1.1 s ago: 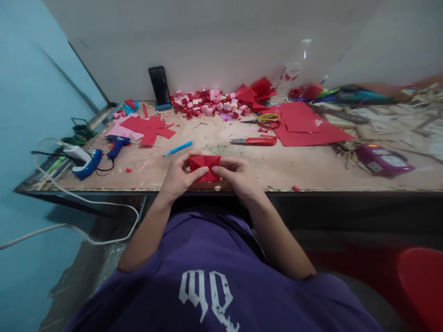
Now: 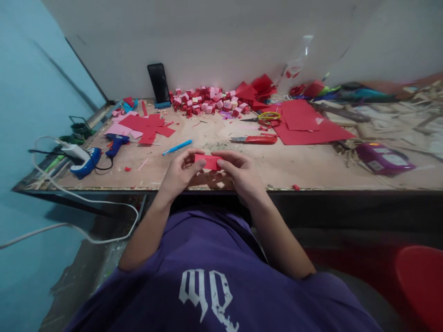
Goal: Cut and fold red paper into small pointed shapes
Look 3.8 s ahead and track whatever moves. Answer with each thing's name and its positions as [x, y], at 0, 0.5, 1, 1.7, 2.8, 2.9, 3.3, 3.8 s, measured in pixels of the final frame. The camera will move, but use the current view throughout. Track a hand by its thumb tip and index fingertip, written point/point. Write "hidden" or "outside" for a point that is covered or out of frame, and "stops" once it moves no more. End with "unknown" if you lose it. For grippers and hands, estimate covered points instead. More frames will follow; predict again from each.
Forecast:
left hand: [209, 162]/[205, 156] [206, 161]/[204, 160] [206, 163]/[209, 163] [209, 166]/[212, 168] [197, 156]/[197, 160] [195, 154]/[196, 160] stops
right hand: [214, 161]/[212, 155] [210, 164]/[210, 163] [208, 168]/[208, 160] [211, 166]/[211, 165] [209, 166]/[206, 173] [208, 166]/[205, 173] [207, 166]/[207, 175] [211, 163]/[210, 169]

